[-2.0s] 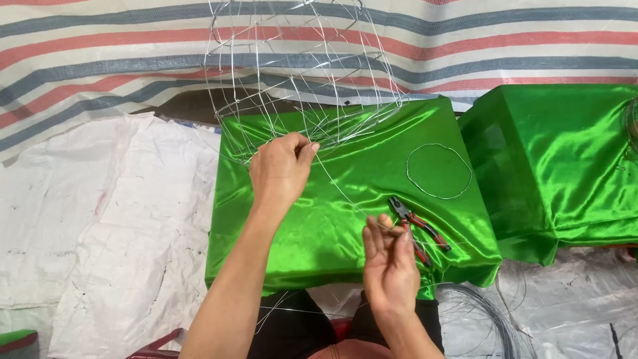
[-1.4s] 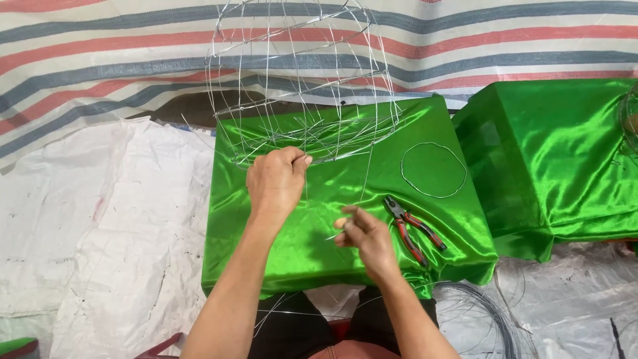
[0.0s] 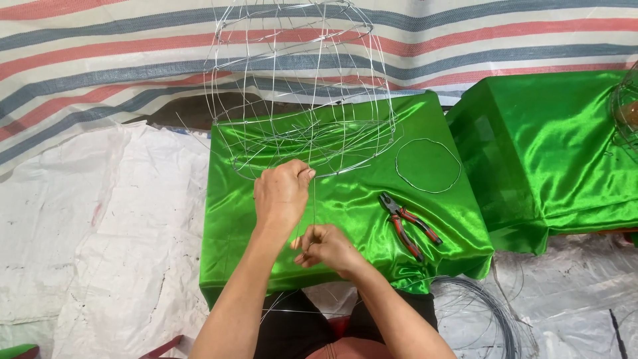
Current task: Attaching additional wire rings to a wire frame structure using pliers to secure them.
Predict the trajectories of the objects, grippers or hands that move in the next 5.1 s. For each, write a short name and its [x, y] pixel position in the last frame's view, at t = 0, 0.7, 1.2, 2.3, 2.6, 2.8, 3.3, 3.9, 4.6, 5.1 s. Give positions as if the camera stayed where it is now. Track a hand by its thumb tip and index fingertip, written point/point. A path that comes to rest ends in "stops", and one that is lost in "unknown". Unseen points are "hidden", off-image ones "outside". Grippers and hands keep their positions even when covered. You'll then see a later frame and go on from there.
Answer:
silver wire cage frame: [302, 85] [305, 95] [304, 107] [299, 115] [302, 112] [305, 114] [309, 112] [305, 117] [305, 129] [315, 127]
left hand: [306, 172]/[310, 176] [317, 185]/[317, 191] [316, 203]/[317, 206] [334, 220]/[321, 237] [332, 212]/[327, 226] [336, 217]/[333, 223] [337, 219]/[330, 226] [335, 224]/[330, 233] [346, 248]/[342, 230] [341, 212]/[357, 227]
right hand: [305, 251]/[304, 249] [313, 213]/[315, 211] [329, 223]/[338, 203] [381, 94]/[372, 107] [363, 150]/[367, 119] [362, 234]/[363, 231] [339, 219]/[336, 223] [340, 213]/[337, 219] [349, 214]/[352, 213] [350, 214]/[349, 216]

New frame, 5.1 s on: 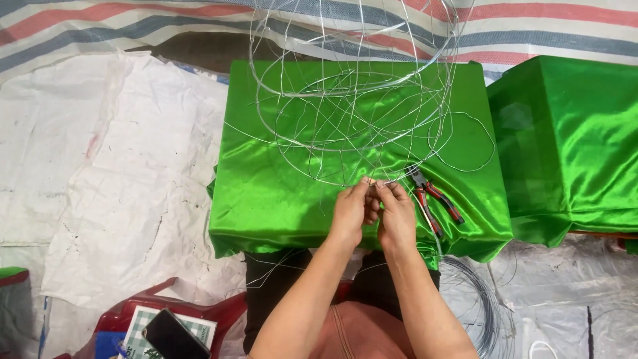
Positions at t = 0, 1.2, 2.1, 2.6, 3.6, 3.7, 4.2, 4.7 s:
left hand: [366, 177]/[380, 195] [367, 175]/[377, 195] [366, 186]/[376, 196] [372, 191]/[381, 195] [379, 187]/[385, 198] [381, 187]/[385, 199] [375, 186]/[388, 208] [381, 184]/[386, 205]
right hand: [378, 180]/[376, 183] [378, 181]/[385, 177] [387, 188]/[389, 178] [411, 196]/[393, 193] [456, 236]/[438, 261] [457, 240]/[437, 262] [491, 226]/[458, 248] [460, 252]/[439, 277]

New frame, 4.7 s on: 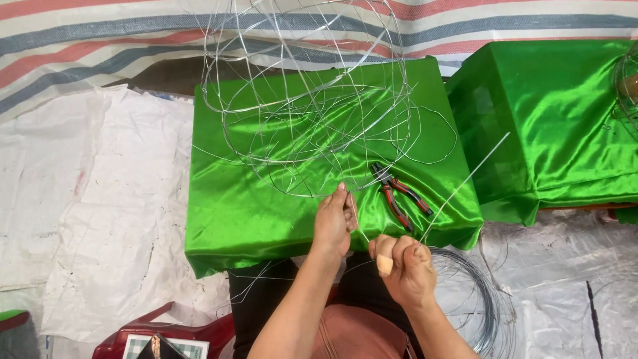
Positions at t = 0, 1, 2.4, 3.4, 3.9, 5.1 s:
silver wire cage frame: [307, 88] [320, 90] [308, 78] [308, 86] [315, 89] [323, 107]
left hand: [343, 186]/[349, 206] [347, 194]/[343, 191] [332, 186]/[333, 167] [333, 197]/[329, 175] [340, 205]/[340, 189] [338, 213]/[336, 219]
right hand: [413, 244]/[399, 270] [436, 226]/[418, 250] [343, 157]/[338, 174] [344, 196]/[344, 194] [358, 180]/[357, 162] [337, 198]/[343, 200]

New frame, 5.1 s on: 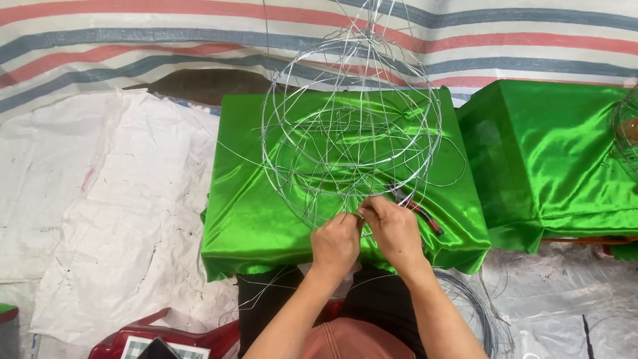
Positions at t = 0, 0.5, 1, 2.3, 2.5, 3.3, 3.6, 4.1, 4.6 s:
left hand: [356, 225]/[354, 230] [376, 207]/[374, 198] [391, 221]/[389, 227] [383, 202]/[373, 211] [385, 207]/[375, 215] [382, 197]/[367, 195] [376, 197]/[363, 195] [372, 192]/[366, 179] [368, 199]/[356, 187]
right hand: [357, 210]/[364, 212] [376, 220]/[377, 209] [403, 182]/[407, 171] [402, 158]/[402, 143] [385, 164]/[390, 157] [378, 196]/[376, 200] [371, 214]/[373, 223] [353, 250]/[364, 257] [372, 256]/[379, 244]

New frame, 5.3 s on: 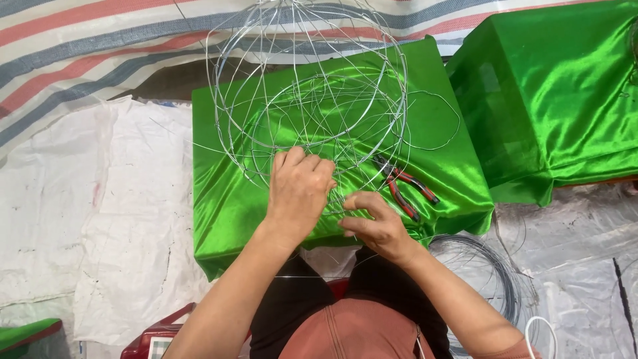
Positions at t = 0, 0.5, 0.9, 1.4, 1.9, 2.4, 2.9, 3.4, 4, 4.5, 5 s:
left hand: [336, 184]/[325, 176] [337, 188]/[327, 183] [329, 186]/[323, 175] [333, 199]/[333, 190] [334, 188]/[331, 198] [340, 179]/[331, 187] [334, 179]/[330, 172] [317, 147]/[309, 119] [300, 132]/[293, 109] [260, 132]/[272, 129] [294, 136]/[291, 132]
right hand: [343, 232]/[340, 224] [386, 297]/[362, 299] [334, 249]/[323, 241] [356, 248]/[336, 251] [314, 105]/[294, 107] [322, 174]/[314, 140] [319, 138]/[324, 127] [326, 122]/[323, 111] [322, 124]/[324, 117] [320, 117]/[324, 111] [325, 128]/[319, 115]

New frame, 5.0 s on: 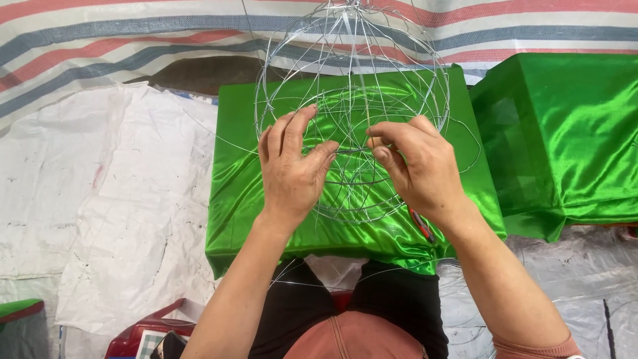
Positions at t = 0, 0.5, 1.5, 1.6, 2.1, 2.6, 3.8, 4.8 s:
left hand: [338, 149]/[332, 145] [339, 153]/[334, 150] [331, 167]/[329, 151] [334, 170]/[336, 163] [376, 187]/[368, 169] [379, 179]/[377, 177] [385, 188]/[381, 193] [376, 184]/[370, 174]
right hand: [374, 145]/[369, 133] [364, 147]/[371, 146] [415, 146]/[410, 143] [418, 159]/[416, 156] [393, 185]/[391, 178] [375, 130]/[367, 125] [376, 105]/[379, 82] [382, 128]/[367, 86]

